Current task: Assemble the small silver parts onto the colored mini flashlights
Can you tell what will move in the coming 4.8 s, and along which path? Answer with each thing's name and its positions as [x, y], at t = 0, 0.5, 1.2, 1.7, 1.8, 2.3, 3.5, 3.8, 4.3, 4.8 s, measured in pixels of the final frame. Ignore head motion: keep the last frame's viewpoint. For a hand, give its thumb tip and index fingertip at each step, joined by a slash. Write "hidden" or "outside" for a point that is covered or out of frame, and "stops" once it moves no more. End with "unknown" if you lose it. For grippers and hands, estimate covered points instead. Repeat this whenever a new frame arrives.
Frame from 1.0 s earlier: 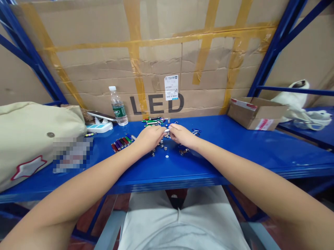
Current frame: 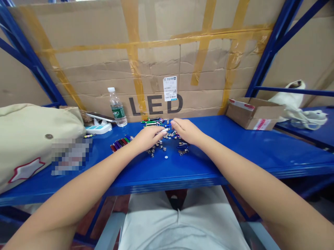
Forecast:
silver mini flashlight: [164, 131] [164, 131] [157, 126] [160, 128] [160, 128] [162, 132] [158, 130] [158, 131] [160, 134] [159, 134]
silver carabiner clip: hidden hidden [194, 133] [172, 129] [171, 129] [169, 129] [165, 132] [165, 133] [165, 129] [162, 127]
left hand: [167, 132]/[166, 137] [167, 132]/[167, 134] [161, 126]/[159, 129] [167, 134]/[164, 128] [167, 135]/[164, 128] [164, 135]/[166, 135] [164, 132]/[160, 138] [165, 132]/[158, 138] [169, 138]/[161, 143] [167, 134]/[156, 139]
right hand: [171, 122]/[173, 130] [167, 125]/[174, 135] [195, 136]/[194, 137] [173, 127]/[175, 131] [170, 130]/[171, 131] [168, 128]/[167, 131] [166, 137]/[169, 135] [166, 137]/[168, 135] [167, 132]/[169, 133] [164, 131]/[166, 129]

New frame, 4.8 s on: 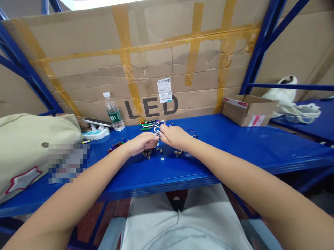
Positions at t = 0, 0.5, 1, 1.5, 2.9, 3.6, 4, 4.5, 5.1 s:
silver mini flashlight: [154, 137] [161, 118] hidden hidden hidden hidden hidden hidden hidden
silver carabiner clip: [157, 129] [166, 118] hidden hidden hidden hidden hidden hidden hidden
black mini flashlight: hidden [143, 136] [143, 135] [143, 134] [154, 138] stops
left hand: [161, 137]/[151, 142] [167, 115]/[163, 121] [155, 116]/[153, 115] [143, 137]/[142, 135] [158, 140]/[160, 135] [161, 142]/[164, 138] [161, 141]/[163, 137] [160, 139]/[162, 135] [159, 138]/[161, 135]
right hand: [159, 133]/[161, 131] [174, 119]/[174, 120] [178, 117]/[176, 119] [175, 127]/[174, 130] [178, 154]/[175, 154] [168, 134]/[167, 133] stops

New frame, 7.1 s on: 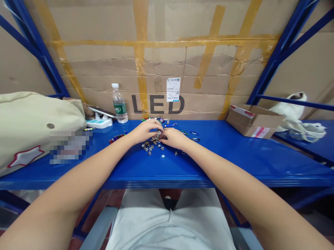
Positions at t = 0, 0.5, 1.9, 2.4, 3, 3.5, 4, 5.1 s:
left hand: [160, 132]/[163, 132] [158, 130]/[162, 130] [158, 135]/[161, 133] [159, 134]/[162, 133] [155, 132]/[157, 132] [155, 132]/[155, 131] stops
right hand: [161, 140]/[160, 141] [162, 139]/[159, 141] [163, 131]/[164, 131] [166, 126]/[165, 127] [165, 133]/[161, 130] [163, 139]/[161, 139] [163, 132]/[162, 131] [159, 140]/[157, 140]

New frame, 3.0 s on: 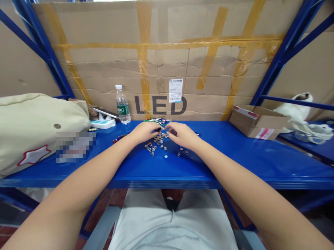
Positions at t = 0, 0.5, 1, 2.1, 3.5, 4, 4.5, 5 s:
right hand: [168, 133]/[164, 131] [165, 139]/[163, 140] [166, 133]/[165, 132] [162, 141]/[159, 141] [166, 133]/[166, 134] [165, 132]/[165, 133] [167, 133]/[165, 132] [164, 142]/[160, 143]

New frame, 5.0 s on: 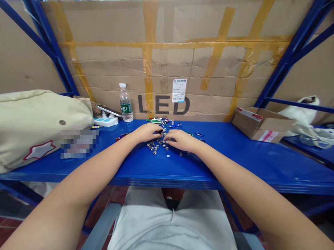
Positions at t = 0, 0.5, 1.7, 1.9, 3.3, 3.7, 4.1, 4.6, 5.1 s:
black mini flashlight: [159, 131] [159, 132] [163, 134] [163, 133] [171, 127] [172, 130] [169, 127] [168, 129] [172, 125]
left hand: [160, 135]/[160, 135] [161, 136]/[161, 136] [165, 138]/[165, 137] [166, 138]/[164, 137] [171, 130]/[171, 129] [173, 132]/[176, 130] [173, 129]/[177, 126] [171, 131]/[175, 129] [173, 130]/[174, 125]
right hand: [167, 142]/[162, 142] [165, 141]/[164, 143] [168, 131]/[170, 131] [168, 131]/[169, 130] [174, 122]/[178, 135] [174, 121]/[177, 135] [175, 120]/[178, 135] [173, 125]/[179, 138] [174, 122]/[182, 135]

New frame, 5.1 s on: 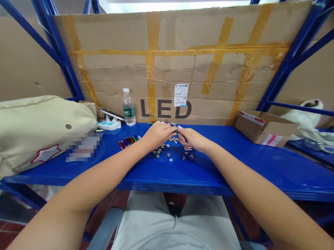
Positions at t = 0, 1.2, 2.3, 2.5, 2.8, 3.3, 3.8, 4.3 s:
black mini flashlight: [175, 129] [170, 134] [169, 136] [169, 136] [166, 131] [168, 132] stops
dark carabiner clip: hidden [195, 135] [177, 138] [177, 139] [176, 135] [175, 137] [174, 133] [175, 132]
left hand: [176, 134]/[176, 129] [172, 136]/[174, 132] [176, 139]/[175, 141] [176, 138]/[174, 140] [172, 131]/[170, 135] [174, 133]/[169, 137] [173, 138]/[173, 138] [177, 137]/[176, 134]
right hand: [176, 126]/[185, 140] [197, 138]/[196, 139] [178, 140]/[174, 133] [178, 139]/[173, 133] [175, 138]/[176, 138] [176, 137]/[178, 137] [176, 134]/[179, 134] [175, 135]/[178, 133]

